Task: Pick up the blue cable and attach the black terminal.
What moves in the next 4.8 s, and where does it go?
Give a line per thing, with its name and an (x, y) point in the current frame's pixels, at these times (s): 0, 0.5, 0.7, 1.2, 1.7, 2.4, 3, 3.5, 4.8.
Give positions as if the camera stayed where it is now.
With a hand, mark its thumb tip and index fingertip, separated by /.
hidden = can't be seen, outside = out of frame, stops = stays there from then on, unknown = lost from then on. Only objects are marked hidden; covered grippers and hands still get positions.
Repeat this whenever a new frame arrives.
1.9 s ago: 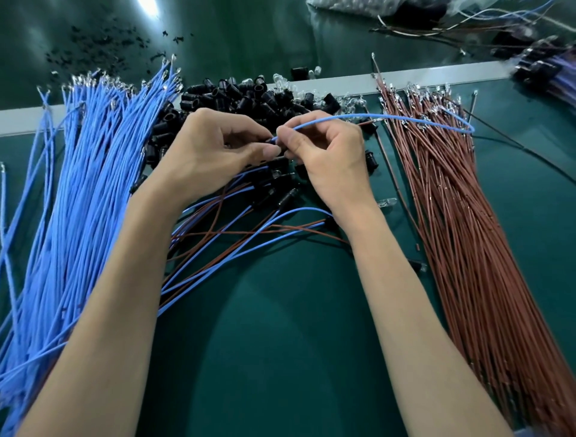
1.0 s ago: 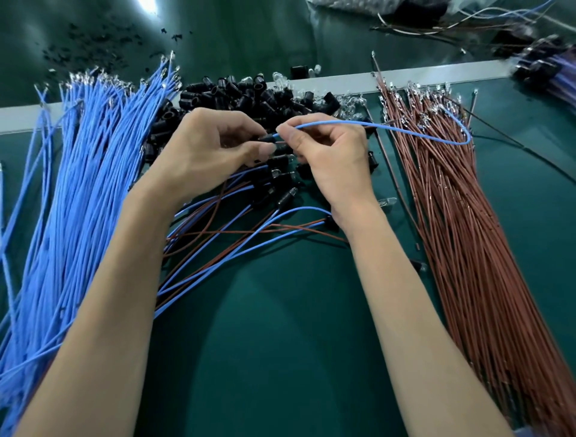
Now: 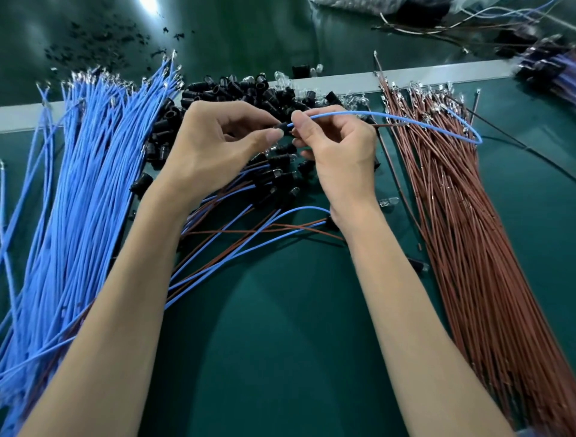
blue cable: (403, 119) (396, 131) (389, 127) (368, 108) (344, 105) (322, 110) (296, 126) (328, 124) (247, 133)
brown cable: (385, 125) (378, 121) (376, 116) (366, 99) (353, 94) (344, 103) (365, 108) hidden (251, 129)
black terminal socket: (282, 129) (281, 135) (276, 131) (271, 132) (280, 135) (286, 130) (283, 128) (290, 133) (240, 133)
left hand: (283, 132)/(283, 117) (286, 140)/(284, 123) (281, 139)/(277, 121) (274, 135)/(271, 119) (281, 139)/(277, 127) (288, 135)/(285, 122) (284, 133)/(283, 122) (290, 137)/(290, 124) (277, 130)/(282, 120)
right hand: (291, 113)/(295, 127) (284, 125)/(289, 132) (310, 102)/(311, 115) (312, 104)/(309, 118) (298, 110)/(297, 120) (293, 113)/(292, 123) (302, 114)/(308, 121) (291, 124)/(300, 123) (290, 126)/(287, 127)

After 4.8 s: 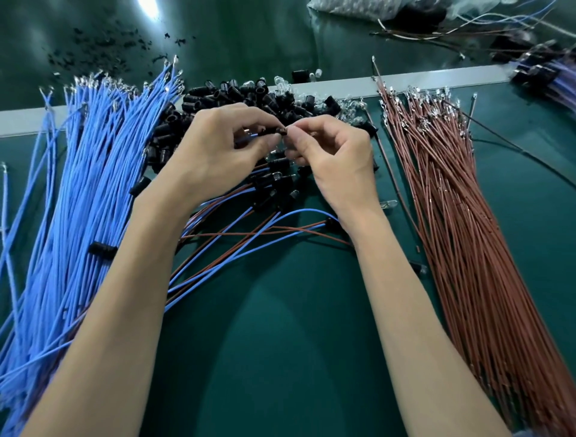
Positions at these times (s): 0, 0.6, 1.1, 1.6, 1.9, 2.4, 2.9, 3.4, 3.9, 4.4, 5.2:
blue cable: (248, 137) (264, 142) (205, 180) (137, 225) (133, 224) (140, 223) (137, 223) (250, 117) (249, 123) stops
brown cable: (252, 133) hidden hidden hidden hidden hidden hidden (257, 114) (256, 119) (254, 120) hidden
black terminal socket: (241, 138) (251, 145) (245, 143) hidden hidden hidden hidden hidden hidden hidden hidden
small clear bulb: hidden hidden hidden hidden hidden hidden hidden (271, 114) (267, 126) (269, 125) (267, 131)
left hand: (277, 135)/(282, 124) (278, 144)/(281, 140) (281, 139)/(282, 139) (285, 134)/(285, 138) (279, 133)/(278, 139) (286, 139)/(285, 146) (282, 131)/(279, 135) (265, 118)/(261, 124) (261, 123)/(261, 131) (260, 123)/(260, 135) (263, 127)/(265, 139)
right hand: (290, 130)/(287, 131) (294, 137)/(293, 138) (290, 137)/(289, 135) (293, 136)/(299, 132) (307, 126)/(308, 122) (327, 120)/(329, 111) (304, 89)/(300, 77) (277, 115)/(272, 115) (270, 123)/(270, 124) (277, 123)/(269, 102) (266, 135)/(266, 123)

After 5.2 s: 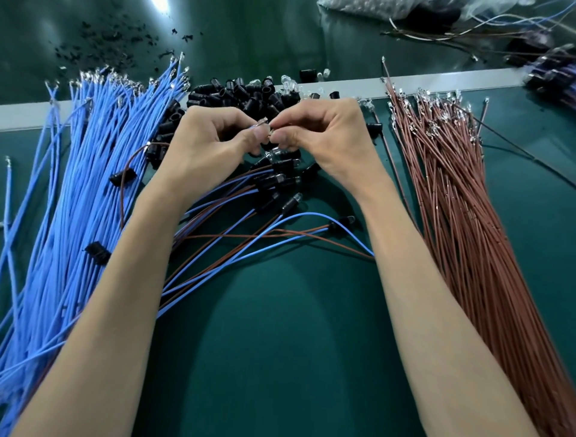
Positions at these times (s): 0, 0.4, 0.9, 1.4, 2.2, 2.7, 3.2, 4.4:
blue cable: (253, 126) (250, 124) (248, 118) (245, 114) hidden hidden hidden hidden
small clear bulb: (271, 132) (267, 130) (267, 119) (265, 115) (265, 107) (263, 108) (262, 114) (266, 114)
left hand: (267, 128)/(269, 140) (267, 129)/(265, 133) (267, 116)/(264, 125) (262, 111)/(262, 120) (256, 95)/(258, 99) (254, 92)/(263, 103) (253, 102)/(265, 115) (261, 111)/(262, 119)
right hand: (270, 136)/(270, 124) (268, 136)/(269, 126) (270, 123)/(266, 115) (273, 119)/(265, 106) (271, 118)/(272, 95) (267, 116)/(267, 94) (264, 122)/(264, 100) (264, 124)/(264, 104)

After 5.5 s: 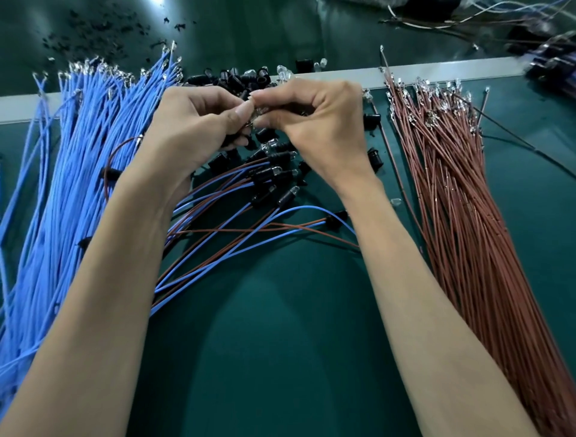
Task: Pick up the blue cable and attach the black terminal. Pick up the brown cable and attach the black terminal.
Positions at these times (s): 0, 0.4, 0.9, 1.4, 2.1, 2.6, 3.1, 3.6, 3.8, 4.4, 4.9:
blue cable: hidden hidden (150, 198) (180, 204) (179, 206) (197, 189) (186, 196) (233, 172) stops
brown cable: hidden hidden (187, 195) (198, 189) (198, 188) (217, 177) (235, 168) (251, 159) stops
black terminal socket: hidden hidden (257, 125) (271, 121) (266, 131) (289, 140) (286, 145) (300, 154) stops
small clear bulb: (260, 110) (263, 117) (287, 104) (281, 112) hidden hidden hidden (312, 151) stops
brown cable with bent tip: (397, 176) (397, 176) hidden hidden hidden hidden hidden (379, 164) (385, 168) (428, 160) (340, 145)
left hand: (254, 104)/(256, 116) (258, 117)/(259, 130) (250, 129)/(253, 147) (262, 118)/(267, 138) (273, 121)/(271, 149) (277, 137)/(264, 170) (272, 140)/(262, 166) (249, 140)/(243, 122) (242, 142)/(242, 124) (221, 143)/(235, 120) (314, 223)/(328, 203)
right hand: (263, 119)/(262, 95) (258, 127)/(257, 101) (286, 113)/(288, 94) (280, 123)/(282, 94) (261, 138)/(259, 124) (280, 150)/(280, 137) (277, 160)/(275, 149) (377, 166)/(391, 156) (391, 173)/(391, 165) (419, 58)/(413, 58) (344, 71)/(346, 71)

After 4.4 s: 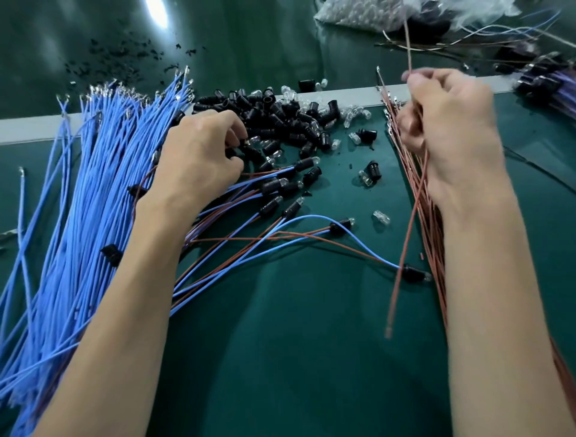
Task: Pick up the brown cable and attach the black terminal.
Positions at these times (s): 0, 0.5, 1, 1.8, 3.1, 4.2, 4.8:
brown cable with bent tip: (423, 171) (342, 159) (295, 126) (338, 85) (344, 83) (346, 88) (338, 91)
black terminal socket: hidden hidden hidden hidden (279, 117) (283, 125) (280, 133)
left hand: (229, 157)/(242, 136) (319, 231)/(331, 212) (294, 185)/(307, 170) (277, 142)/(280, 133) (279, 126)/(270, 115) (286, 134)/(284, 114) (273, 136)/(280, 118)
right hand: (412, 79)/(406, 80) (344, 91)/(346, 91) (301, 110)/(297, 123) (305, 109)/(328, 88) (299, 99)/(322, 93) (285, 115)/(292, 115) (278, 126)/(287, 125)

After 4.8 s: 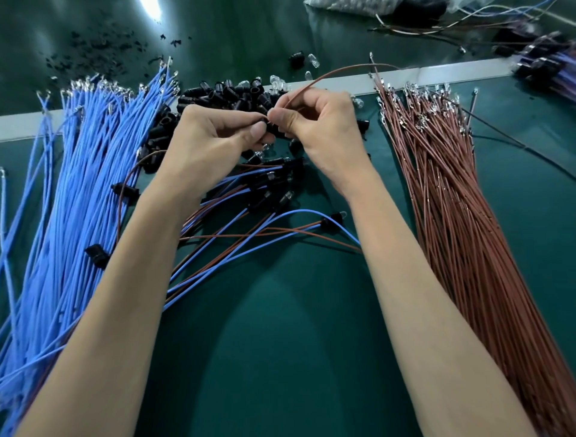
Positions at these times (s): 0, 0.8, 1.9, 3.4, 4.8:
brown cable with bent tip: (322, 77) (338, 85) (336, 93) (355, 72) (339, 73)
black terminal socket: (268, 124) (269, 121) (262, 111) (280, 121) (255, 131)
left hand: (261, 128)/(268, 108) (267, 124)/(273, 120) (273, 117)/(267, 106) (281, 126)/(284, 111) (266, 131)/(272, 118)
right hand: (266, 117)/(274, 116) (271, 120)/(274, 118) (272, 115)/(276, 114) (303, 110)/(311, 107) (273, 115)/(283, 114)

